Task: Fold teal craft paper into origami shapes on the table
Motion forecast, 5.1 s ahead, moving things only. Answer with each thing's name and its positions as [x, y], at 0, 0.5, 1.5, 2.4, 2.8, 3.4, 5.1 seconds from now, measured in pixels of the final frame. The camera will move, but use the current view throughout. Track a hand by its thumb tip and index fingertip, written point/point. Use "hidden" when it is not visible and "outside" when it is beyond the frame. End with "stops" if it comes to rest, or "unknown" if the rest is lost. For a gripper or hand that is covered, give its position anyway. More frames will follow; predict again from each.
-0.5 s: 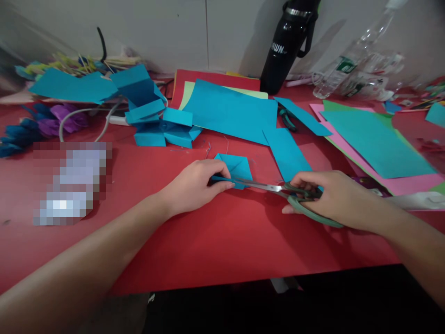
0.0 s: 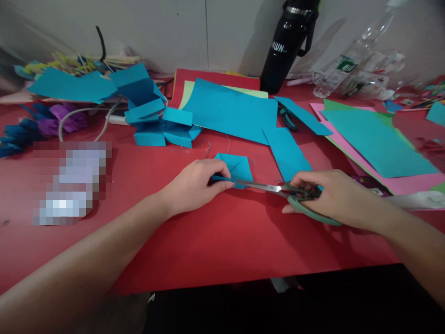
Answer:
right hand: [286, 201]/[296, 200] [287, 207]/[292, 193] [285, 204]/[294, 199] [285, 200]/[294, 199] [282, 203]/[294, 200] [283, 206]/[293, 198] [283, 210]/[288, 199]

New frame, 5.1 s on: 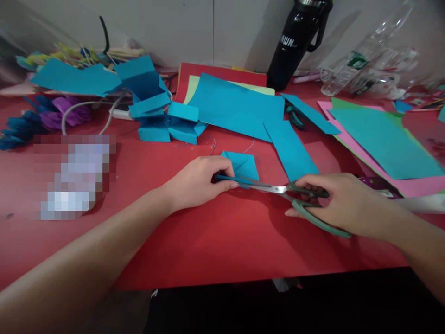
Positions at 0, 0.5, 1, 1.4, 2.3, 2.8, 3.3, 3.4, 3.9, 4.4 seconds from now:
right hand: [290, 210]/[294, 199] [291, 209]/[294, 197] [290, 207]/[293, 196] [289, 208]/[294, 197] [287, 209]/[296, 199] [288, 206]/[296, 198] [285, 204]/[294, 196] stops

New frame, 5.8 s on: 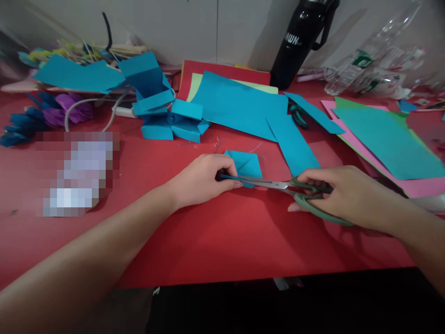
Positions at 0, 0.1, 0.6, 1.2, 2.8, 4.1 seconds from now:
right hand: [293, 204]/[298, 196] [292, 205]/[298, 195] [289, 201]/[296, 195] [291, 203]/[300, 197] [295, 203]/[300, 194] [285, 201]/[288, 190]

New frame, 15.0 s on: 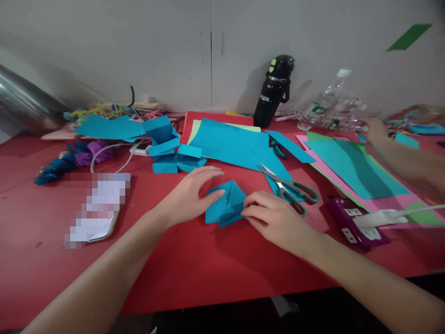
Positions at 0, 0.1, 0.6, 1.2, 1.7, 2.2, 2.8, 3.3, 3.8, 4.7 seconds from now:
folded teal origami piece: [226, 204] [227, 205] [233, 185] [239, 192] [245, 211] [245, 203] [250, 209] [236, 179] [216, 161] [224, 175]
left hand: [224, 191]/[226, 175] [227, 194]/[227, 176] [226, 185]/[225, 184] [246, 198]/[235, 176] [243, 196]/[248, 187] [242, 189]/[248, 187] [248, 199]/[247, 195] [223, 177]/[220, 176] [213, 175]/[211, 173] [221, 183]/[222, 168]
right hand: [248, 214]/[242, 219] [251, 212]/[246, 220] [259, 203]/[257, 193] [259, 196]/[262, 181] [257, 209]/[244, 194] [262, 204]/[249, 192] [262, 200]/[258, 186] [256, 177]/[255, 177] [235, 163]/[239, 160] [228, 179]/[236, 185]

